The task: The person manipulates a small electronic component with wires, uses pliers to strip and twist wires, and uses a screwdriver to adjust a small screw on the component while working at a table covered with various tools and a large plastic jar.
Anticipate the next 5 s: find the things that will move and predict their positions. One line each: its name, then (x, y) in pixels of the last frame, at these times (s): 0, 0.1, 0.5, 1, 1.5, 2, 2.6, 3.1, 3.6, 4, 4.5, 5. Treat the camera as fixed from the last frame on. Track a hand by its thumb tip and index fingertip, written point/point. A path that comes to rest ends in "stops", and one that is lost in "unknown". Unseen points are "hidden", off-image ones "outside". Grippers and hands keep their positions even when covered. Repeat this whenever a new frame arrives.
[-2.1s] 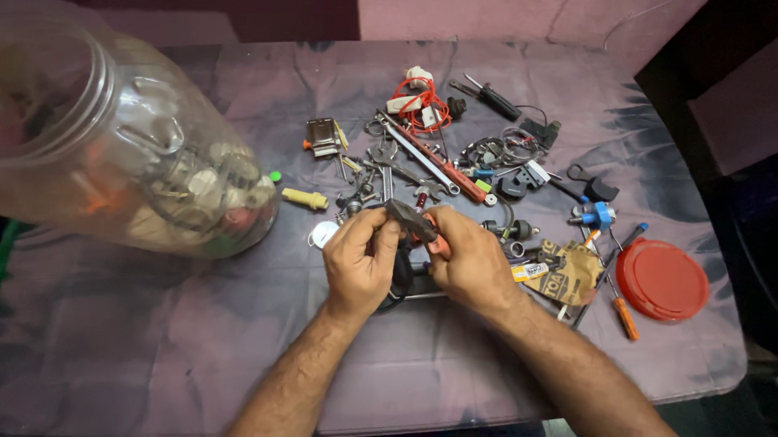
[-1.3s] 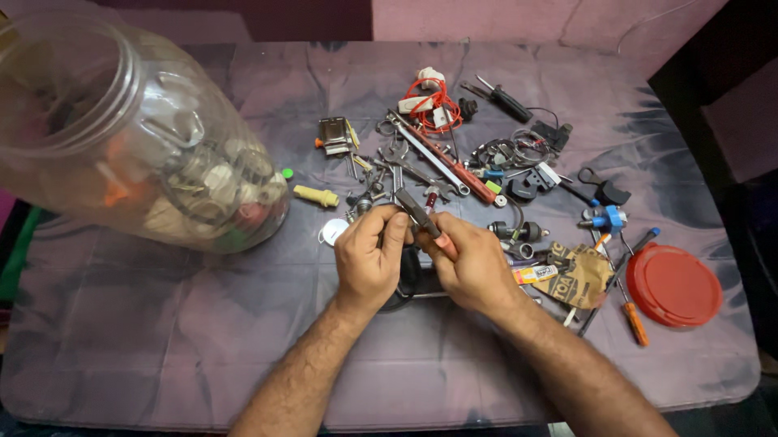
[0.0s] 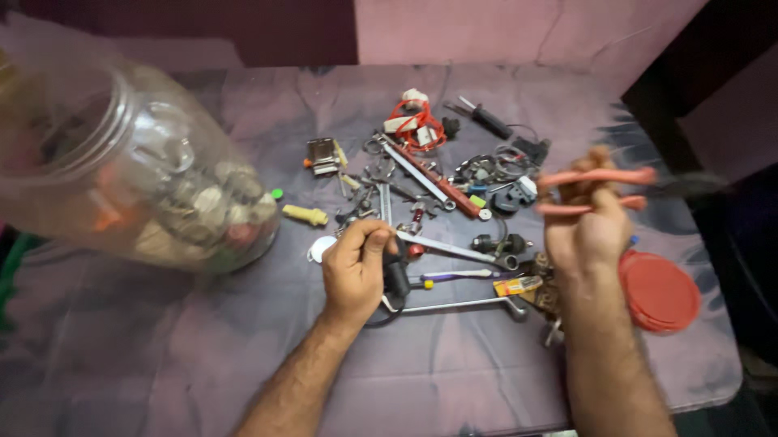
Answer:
orange-handled pliers: (632, 189) (580, 181) (495, 209) (516, 190) (498, 199) (518, 181) (407, 358) (395, 353) (398, 348) (378, 346) (379, 336) (387, 342)
black indicator lamp with wires: (394, 269) (391, 263) (387, 255) (383, 252) (386, 253) (383, 252) (384, 256) (389, 254) (388, 254) (387, 253) (388, 245) (387, 244)
left hand: (385, 227)/(388, 233) (383, 228)/(384, 232) (373, 219)/(372, 219) (355, 214)/(358, 198) (372, 224)/(361, 202) (351, 210)/(351, 194) (323, 213)/(322, 210) (349, 244)/(344, 234) (361, 230)/(362, 220) (363, 233)/(362, 224) (365, 229)/(365, 230) (367, 227)/(367, 228)
right hand: (614, 161)/(605, 141) (552, 177)/(548, 161) (476, 215)/(461, 202) (512, 189)/(499, 179) (486, 205)/(471, 183) (511, 195)/(515, 189) (407, 379)/(397, 338) (395, 365)/(393, 335) (400, 363)/(404, 332) (383, 363)/(382, 338) (378, 354)/(387, 339) (377, 349)/(393, 326)

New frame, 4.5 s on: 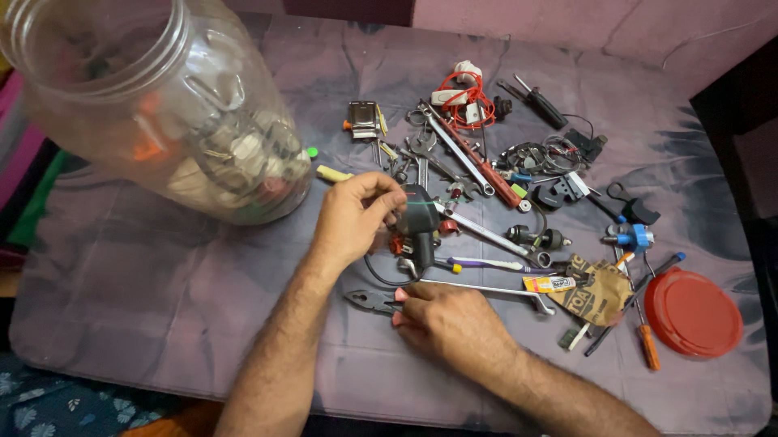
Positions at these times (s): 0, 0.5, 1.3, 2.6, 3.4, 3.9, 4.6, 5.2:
black indicator lamp with wires: (418, 217) (418, 216) (420, 228) (374, 172) (226, 124) (80, 77) stops
metal belt buckle: (363, 119) (363, 119) (363, 119) (363, 119) (363, 119) (367, 121) (365, 128) (458, 188)
left hand: (402, 195)/(402, 197) (404, 194)/(404, 195) (409, 196)/(407, 190) (405, 198)/(364, 152) outside (392, 138)/(380, 123) (375, 141)/(357, 120) (446, 205)/(447, 154)
right hand: (398, 323)/(408, 310) (398, 318)/(417, 298) (430, 244)/(452, 219) (447, 235)/(468, 192) (434, 248)/(461, 202) (416, 280)/(419, 265) (421, 279)/(424, 265) (485, 221)/(515, 179)

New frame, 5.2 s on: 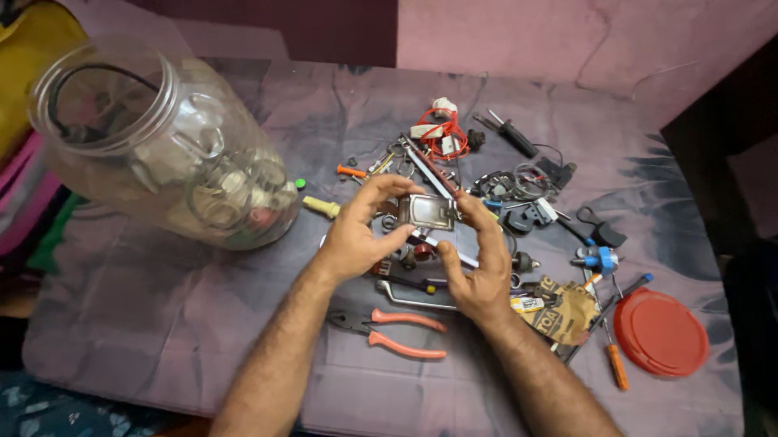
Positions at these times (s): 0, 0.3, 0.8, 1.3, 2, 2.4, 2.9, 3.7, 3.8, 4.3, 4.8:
metal belt buckle: (429, 212) (427, 227) (433, 236) (434, 224) (446, 219) (448, 221) (444, 223) (446, 237) (447, 243) (456, 231) (455, 227)
left hand: (409, 228)/(406, 184) (419, 239)/(414, 190) (426, 251)/(425, 209) (401, 224)/(393, 188) (398, 221)/(406, 186) (399, 224)/(408, 193) (426, 242)/(433, 209) (423, 236)/(425, 218) (420, 227)/(423, 225) (425, 232)/(431, 225) (425, 226)/(425, 218)
right hand: (441, 241)/(464, 204) (432, 247)/(447, 210) (442, 244)/(438, 218) (458, 229)/(456, 216) (481, 221)/(479, 211) (469, 224)/(478, 212) (445, 236)/(458, 208) (457, 230)/(457, 224) (467, 225)/(461, 231) (484, 214)/(465, 226) (474, 219)/(463, 224)

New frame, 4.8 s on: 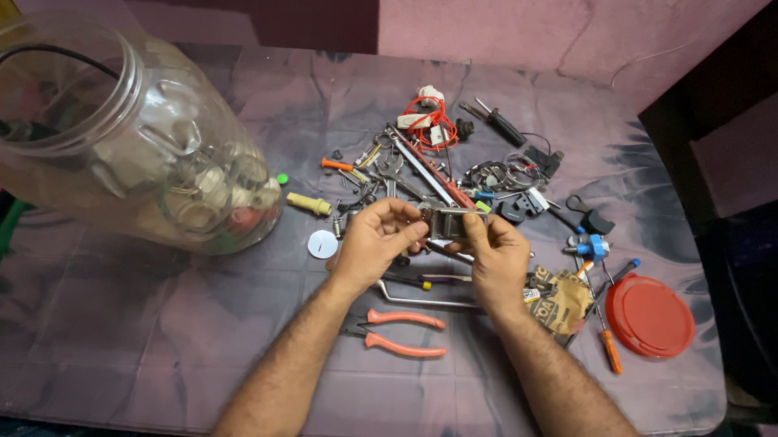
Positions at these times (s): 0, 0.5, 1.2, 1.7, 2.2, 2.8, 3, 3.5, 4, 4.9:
metal belt buckle: (449, 223) (446, 222) (445, 222) (447, 221) (443, 221) (433, 233) (426, 246) (411, 247) (436, 220) (434, 229)
left hand: (421, 226)/(419, 217) (423, 228)/(423, 222) (426, 233)/(420, 217) (415, 223)/(420, 220) (412, 220)/(406, 215) (414, 227)/(413, 213) (400, 227)/(412, 218) (410, 226)/(409, 215) (395, 213)/(387, 202) (394, 218)/(388, 207)
right hand: (473, 216)/(460, 222) (467, 219)/(457, 223) (451, 228)/(451, 223) (462, 222)/(459, 220) (451, 229)/(453, 225) (453, 234)/(443, 222) (437, 242)/(433, 224) (413, 277)/(418, 217) (457, 236)/(483, 235) (455, 242)/(462, 235)

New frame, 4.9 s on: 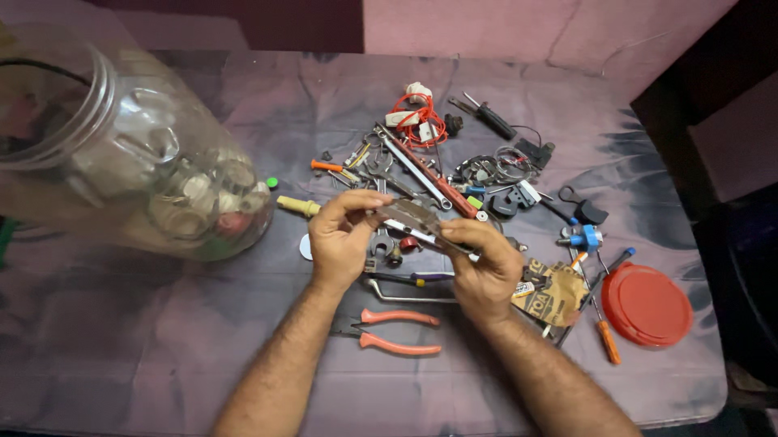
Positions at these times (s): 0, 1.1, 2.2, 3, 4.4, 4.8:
metal belt buckle: (424, 227) (407, 244) (421, 225) outside hidden hidden
left hand: (385, 217)/(378, 207) (404, 226)/(405, 209) (397, 223)/(398, 212) outside (431, 220)/(424, 186) (428, 225)/(422, 188)
right hand: (446, 239)/(451, 232) (396, 272)/(421, 216) (446, 232)/(436, 219) (422, 237)/(423, 217) (453, 200)/(459, 191) (431, 109)/(434, 94)

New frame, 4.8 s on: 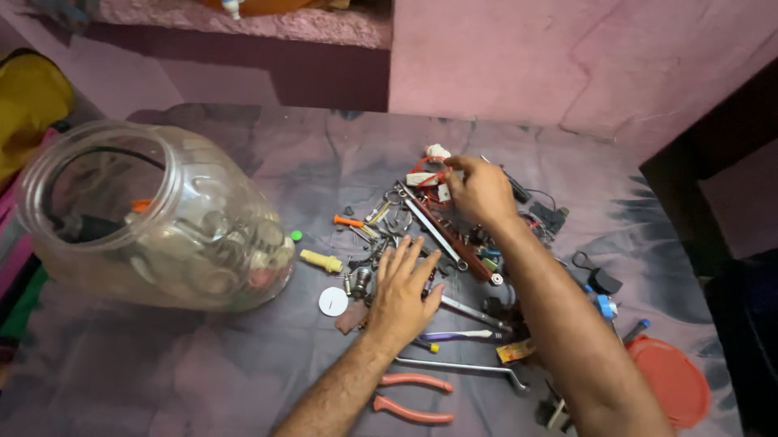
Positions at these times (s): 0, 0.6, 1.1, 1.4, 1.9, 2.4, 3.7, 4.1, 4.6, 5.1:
coiled red wire with white plugs: (432, 175) (437, 185) (453, 212) (430, 241) (419, 253) (428, 260) (440, 269) (449, 273) (444, 267) (434, 266)
left hand: (442, 288)/(437, 251) (439, 284)/(433, 253) (437, 275)/(408, 236) (435, 282)/(420, 237) (387, 256)/(414, 251) (386, 244)/(412, 251) (437, 301)/(414, 250) (448, 328)/(423, 245) (426, 271)/(424, 257) (417, 265)/(414, 248)
right hand: (447, 175)/(451, 161) (443, 192)/(445, 168) (468, 209)/(464, 194) (449, 240)/(446, 222) (445, 258)/(443, 236) (453, 271)/(452, 239) (485, 268)/(464, 238) (465, 273)/(472, 233) (456, 274)/(476, 232) (446, 274)/(476, 231)

